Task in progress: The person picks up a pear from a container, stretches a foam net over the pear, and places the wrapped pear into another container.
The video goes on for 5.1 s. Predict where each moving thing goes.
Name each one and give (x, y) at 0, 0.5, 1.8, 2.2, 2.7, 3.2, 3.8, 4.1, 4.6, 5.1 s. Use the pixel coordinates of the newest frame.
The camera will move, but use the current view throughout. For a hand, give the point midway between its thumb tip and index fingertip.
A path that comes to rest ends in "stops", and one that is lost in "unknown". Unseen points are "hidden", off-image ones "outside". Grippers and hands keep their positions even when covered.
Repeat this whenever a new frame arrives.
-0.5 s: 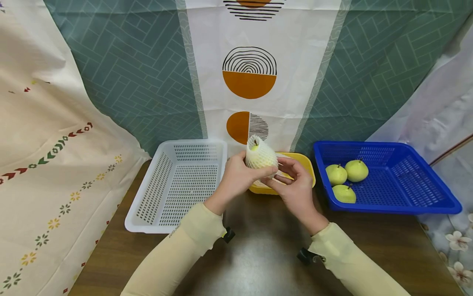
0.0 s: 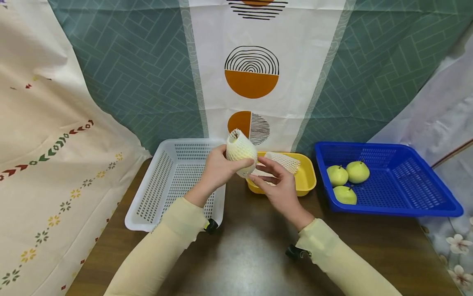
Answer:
pear wrapped in white foam net: (241, 151) (218, 146) (201, 140) (204, 146) (208, 152) (212, 156) (212, 158) stops
left hand: (242, 155) (220, 150) (199, 142) (201, 147) (206, 154) (209, 158) (209, 162) (209, 161) (204, 152) (211, 135)
right hand: (253, 168) (226, 192) (219, 195) (219, 195) (219, 196) (217, 197) (217, 197) (217, 197) (217, 197) (221, 193)

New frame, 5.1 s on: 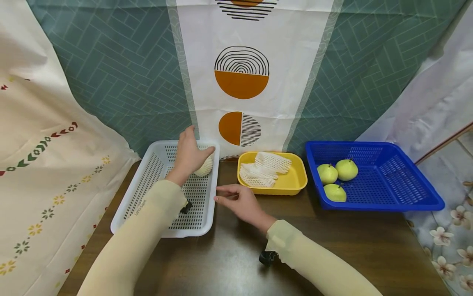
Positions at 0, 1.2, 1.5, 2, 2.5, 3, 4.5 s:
left hand: (202, 136) (250, 173) (251, 179) (265, 175) (295, 170) (319, 183) (324, 188)
right hand: (213, 194) (250, 195) (252, 200) (278, 181) (330, 160) (337, 175) (330, 191)

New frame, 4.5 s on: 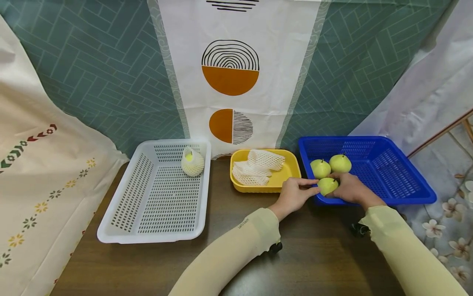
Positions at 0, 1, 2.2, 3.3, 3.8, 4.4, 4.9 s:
yellow-green pear: (328, 187) (339, 173) (293, 179) (267, 204) (266, 207) (268, 208) (272, 209)
left hand: (317, 185) (319, 185) (270, 173) (262, 206) (261, 211) (262, 212) (267, 213)
right hand: (323, 188) (336, 170) (290, 177) (262, 206) (264, 209) (266, 210) (271, 211)

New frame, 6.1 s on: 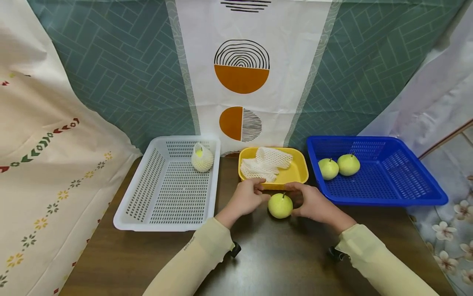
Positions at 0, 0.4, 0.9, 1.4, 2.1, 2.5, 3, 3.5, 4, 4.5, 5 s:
left hand: (267, 189) (260, 170) (247, 167) (244, 171) (243, 175) (243, 175) (243, 175) (244, 175) (243, 175) (248, 172) (265, 171)
right hand: (285, 200) (288, 185) (283, 169) (278, 163) (274, 158) (272, 157) (272, 165) (281, 164) (280, 161) (278, 161) (274, 170)

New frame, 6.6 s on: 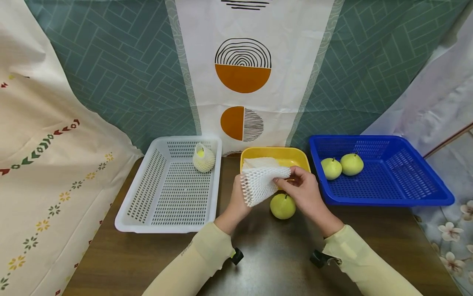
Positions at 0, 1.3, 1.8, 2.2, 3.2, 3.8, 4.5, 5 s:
white foam net sleeve: (263, 184) (269, 193) (282, 191) (287, 195) (284, 198) stops
left hand: (263, 173) (269, 180) (273, 185) (277, 189) (274, 194) (269, 194) (278, 200) (276, 204)
right hand: (276, 178) (283, 177) (290, 185) (291, 193) (291, 199) (291, 199) (281, 205) (279, 208)

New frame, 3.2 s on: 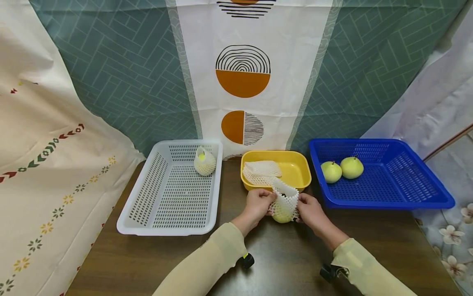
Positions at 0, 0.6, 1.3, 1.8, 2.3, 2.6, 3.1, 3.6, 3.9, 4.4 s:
left hand: (274, 196) (269, 196) (278, 203) (276, 206) (273, 209) (273, 210) (271, 212) (278, 208) (278, 211) (276, 215)
right hand: (291, 201) (291, 202) (281, 207) (279, 210) stops

